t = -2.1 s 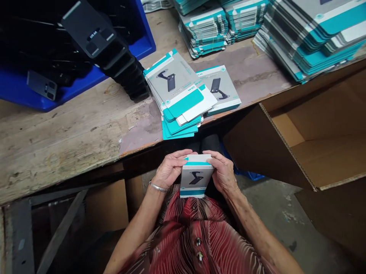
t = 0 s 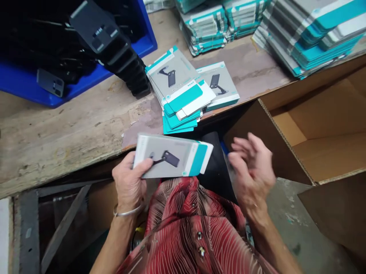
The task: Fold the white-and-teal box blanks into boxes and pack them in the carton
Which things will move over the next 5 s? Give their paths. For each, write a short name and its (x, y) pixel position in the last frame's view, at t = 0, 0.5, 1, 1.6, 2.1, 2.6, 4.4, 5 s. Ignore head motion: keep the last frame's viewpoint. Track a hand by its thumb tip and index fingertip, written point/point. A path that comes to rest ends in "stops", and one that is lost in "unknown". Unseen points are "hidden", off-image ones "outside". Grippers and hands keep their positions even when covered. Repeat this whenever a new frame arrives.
white-and-teal product box: (170, 158) (194, 161) (197, 169) (192, 173) (193, 169) (196, 167) (190, 177) (204, 183)
black folding phone stand: (94, 27) (94, 27) (94, 27) (94, 27) (94, 27) (94, 27) hidden (215, 172)
left hand: (160, 159)/(155, 155) (180, 171)/(177, 159) (186, 175)/(187, 159) (192, 182)/(195, 172) (191, 172)/(191, 172) (189, 162)/(191, 169) (182, 170)/(187, 169) (198, 174)/(199, 168)
right hand: (222, 157)/(224, 140) (222, 151)/(225, 154) (211, 162)/(216, 169) (198, 171)/(202, 175) (202, 175)/(194, 171) (198, 163)/(199, 168) unknown

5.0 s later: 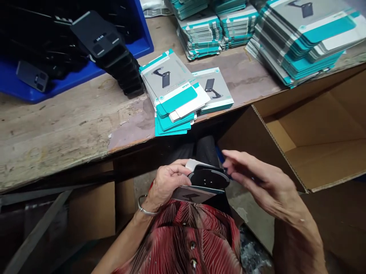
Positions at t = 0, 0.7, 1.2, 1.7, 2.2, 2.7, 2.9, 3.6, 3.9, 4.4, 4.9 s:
white-and-teal product box: (196, 190) (192, 179) (192, 185) (196, 184) (197, 187) (194, 191) (195, 183) (184, 183) (187, 180) (185, 181) (189, 180)
black folding phone stand: (208, 179) hidden hidden hidden hidden (192, 192) hidden hidden hidden hidden hidden
left hand: (190, 180)/(190, 174) (183, 174)/(184, 179) (184, 181)/(186, 178) (185, 180)/(185, 179) (187, 182)/(189, 180) (178, 191)/(182, 178) (179, 183)/(180, 174) (180, 190)/(181, 187) (182, 180)/(182, 184) (177, 170)/(179, 163) (181, 173)/(186, 173)
right hand: (230, 174)/(215, 159) (196, 204)/(191, 190) (199, 196)/(189, 193) (215, 188)/(211, 182) (210, 188)/(209, 180) (207, 192)/(208, 196) (207, 182)/(206, 176) (193, 173)/(184, 168) (190, 168)/(181, 169) (183, 174)/(189, 173) (194, 174)/(202, 178)

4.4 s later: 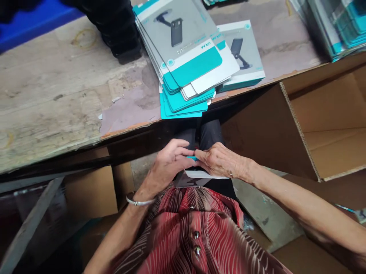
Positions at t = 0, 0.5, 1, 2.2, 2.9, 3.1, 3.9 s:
white-and-teal product box: (197, 170) (203, 169) (205, 173) (202, 176) (201, 169) (197, 168) (200, 171)
left hand: (191, 159)/(191, 151) (194, 162)/(198, 162) (193, 165)/(204, 162) (192, 171)/(188, 170) (193, 159)/(188, 148) (189, 156)/(188, 148) (193, 164)/(190, 156)
right hand: (193, 162)/(199, 160) (208, 162)/(215, 167) (222, 163)/(217, 169) (215, 174)/(205, 174) (216, 155)/(219, 146) (210, 154)/(208, 149) (211, 164)/(209, 162)

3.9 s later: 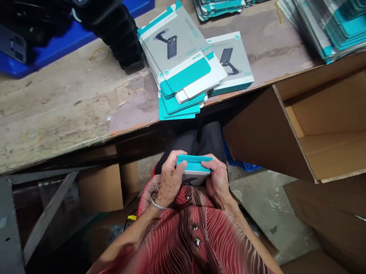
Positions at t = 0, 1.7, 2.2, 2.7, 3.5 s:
white-and-teal product box: (193, 168) hidden hidden (175, 159) (167, 167)
white-and-teal product box: (229, 62) (229, 62) (235, 50) (250, 53) (207, 180)
right hand: (204, 162)/(203, 161) (240, 80)/(247, 58) (232, 84)/(245, 52) (245, 84)/(267, 56) (214, 193)/(207, 165)

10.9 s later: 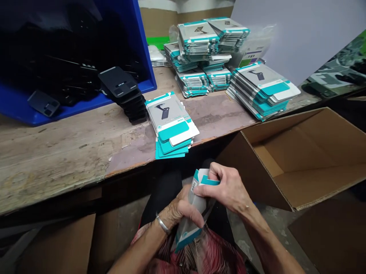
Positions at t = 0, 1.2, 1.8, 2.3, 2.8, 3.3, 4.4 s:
white-and-teal box blank: (194, 209) (201, 199) (197, 199) (190, 200) (190, 210) (191, 200) (190, 201)
left hand: (209, 224)/(214, 193) (186, 193)/(177, 201) (188, 174)/(183, 179) (180, 173)/(177, 186) (180, 190)/(178, 185) (183, 181)/(180, 175) (186, 186)/(191, 183)
right hand: (196, 186)/(214, 184) (201, 171)/(205, 174) (205, 199)/(199, 194) (206, 172)/(198, 170) (202, 191)/(200, 180) (207, 182)/(204, 177) (205, 188)/(201, 176)

